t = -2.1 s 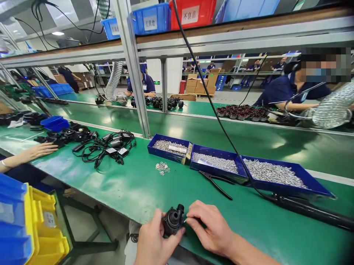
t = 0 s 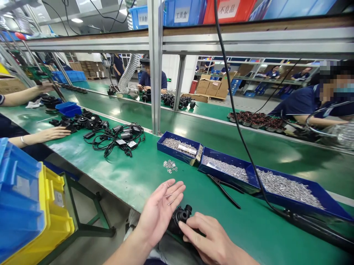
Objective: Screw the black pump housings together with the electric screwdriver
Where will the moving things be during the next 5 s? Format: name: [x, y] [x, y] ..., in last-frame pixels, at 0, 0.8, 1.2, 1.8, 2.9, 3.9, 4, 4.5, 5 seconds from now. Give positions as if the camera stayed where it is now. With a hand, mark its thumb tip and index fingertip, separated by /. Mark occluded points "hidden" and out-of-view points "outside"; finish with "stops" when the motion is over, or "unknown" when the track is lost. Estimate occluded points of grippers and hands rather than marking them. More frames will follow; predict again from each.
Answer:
black pump housing with cord: [180, 220] [180, 220] [180, 220] [180, 220] [180, 220] [171, 220] stops
left hand: [166, 184]/[173, 181] [162, 185]/[172, 180] [162, 182]/[170, 178] [160, 187]/[161, 177] [173, 195]/[175, 176] [184, 229]/[185, 207] [184, 229]/[184, 208] [183, 231]/[182, 202] [183, 233]/[179, 196]
right hand: [193, 234]/[180, 225] [190, 219]/[182, 213] [178, 203]/[165, 206] [182, 202]/[183, 210] [181, 203]/[179, 209] [175, 211]/[177, 221] [174, 214]/[178, 224] [176, 218]/[182, 228] [175, 221]/[178, 228]

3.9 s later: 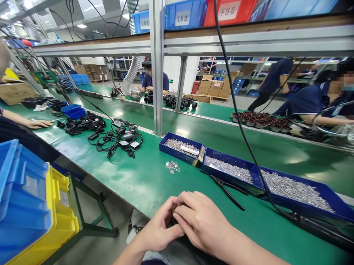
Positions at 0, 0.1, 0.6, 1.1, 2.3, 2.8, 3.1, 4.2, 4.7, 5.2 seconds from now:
black pump housing with cord: [174, 221] [173, 221] [173, 221] [174, 222] [180, 218] [181, 220] stops
black corded electric screwdriver: [327, 234] [327, 234] [327, 234] [327, 234] [327, 234] [327, 234] [327, 234] [327, 234] [296, 220] [259, 203]
left hand: [187, 229]/[188, 207] [187, 229]/[187, 208] [186, 232]/[185, 203] [186, 233]/[182, 197] [187, 234]/[182, 196] [186, 233]/[182, 196] [185, 232]/[181, 196] [181, 220]/[183, 207] [181, 226]/[184, 209] [182, 223]/[184, 209]
right hand: [178, 212]/[180, 222] [177, 214]/[181, 225] [179, 218]/[185, 228] [178, 222]/[181, 229] [187, 208]/[180, 210] [180, 205]/[182, 212] [187, 210]/[183, 211] [234, 223]/[228, 206] unknown

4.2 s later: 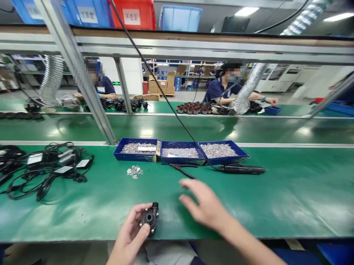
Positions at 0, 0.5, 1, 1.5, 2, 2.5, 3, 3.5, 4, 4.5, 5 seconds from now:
black pump housing with cord: [149, 219] [150, 219] [150, 218] [149, 220] [149, 219] [150, 219] [139, 227] [141, 224] [136, 228] [132, 231] [140, 223]
black corded electric screwdriver: [243, 169] [225, 170] [200, 170] [203, 172] [193, 160] [193, 164] [173, 176] [165, 179] [169, 181] [169, 182] [185, 168]

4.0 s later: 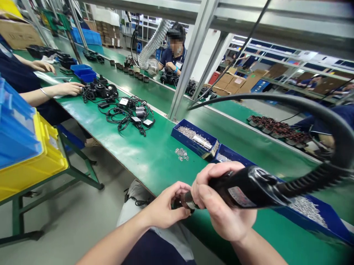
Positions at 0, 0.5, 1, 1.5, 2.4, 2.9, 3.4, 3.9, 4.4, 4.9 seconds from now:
black corded electric screwdriver: [232, 190] [217, 187] [282, 198] [283, 188] [270, 176] [303, 182] [261, 171] [251, 169] [237, 166] [221, 163]
left hand: [196, 213]/[195, 195] [200, 214]/[198, 189] [193, 212]/[190, 190] [193, 210]/[186, 196] [190, 209]/[184, 196] [191, 210]/[184, 196] [191, 209]/[184, 194] [192, 210]/[186, 193] stops
right hand: [198, 183]/[213, 176] [191, 183]/[206, 176] [238, 187]/[254, 178] [235, 178]/[252, 170] [215, 177]/[233, 170] [220, 174]/[236, 167] [213, 167]/[229, 159] [213, 170]/[231, 161] [206, 168]/[221, 161] [199, 166]/[211, 159]

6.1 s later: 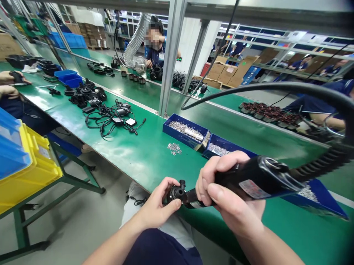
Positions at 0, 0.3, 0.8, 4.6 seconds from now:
black pump housing with cord: [176, 194] [176, 193] [176, 195] [145, 190]
black corded electric screwdriver: [241, 182] [246, 188] [237, 196] [297, 124]
left hand: [181, 201]/[180, 188] [182, 201]/[181, 189] [183, 202]/[180, 190] [143, 187]/[152, 178]
right hand: [210, 182]/[224, 171] [209, 187]/[224, 175] [193, 189]/[209, 183] [255, 122]/[257, 122]

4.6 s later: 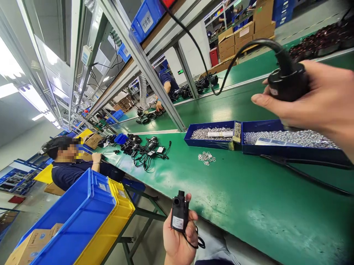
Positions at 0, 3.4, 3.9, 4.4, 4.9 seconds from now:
black pump housing with cord: [179, 212] [160, 169] [166, 164] stops
black corded electric screwdriver: [288, 85] [292, 137] stops
black power adapter with cable: hidden [187, 207] [213, 211] [198, 208] [194, 208]
left hand: [181, 210]/[186, 199] [164, 169]/[158, 161] [169, 184]/[174, 178] [169, 178]/[167, 178] [165, 186]/[164, 188]
right hand: [262, 96]/[276, 90] [166, 195]/[181, 205] [185, 187]/[183, 188] [180, 178]/[182, 186] [178, 189]/[176, 191]

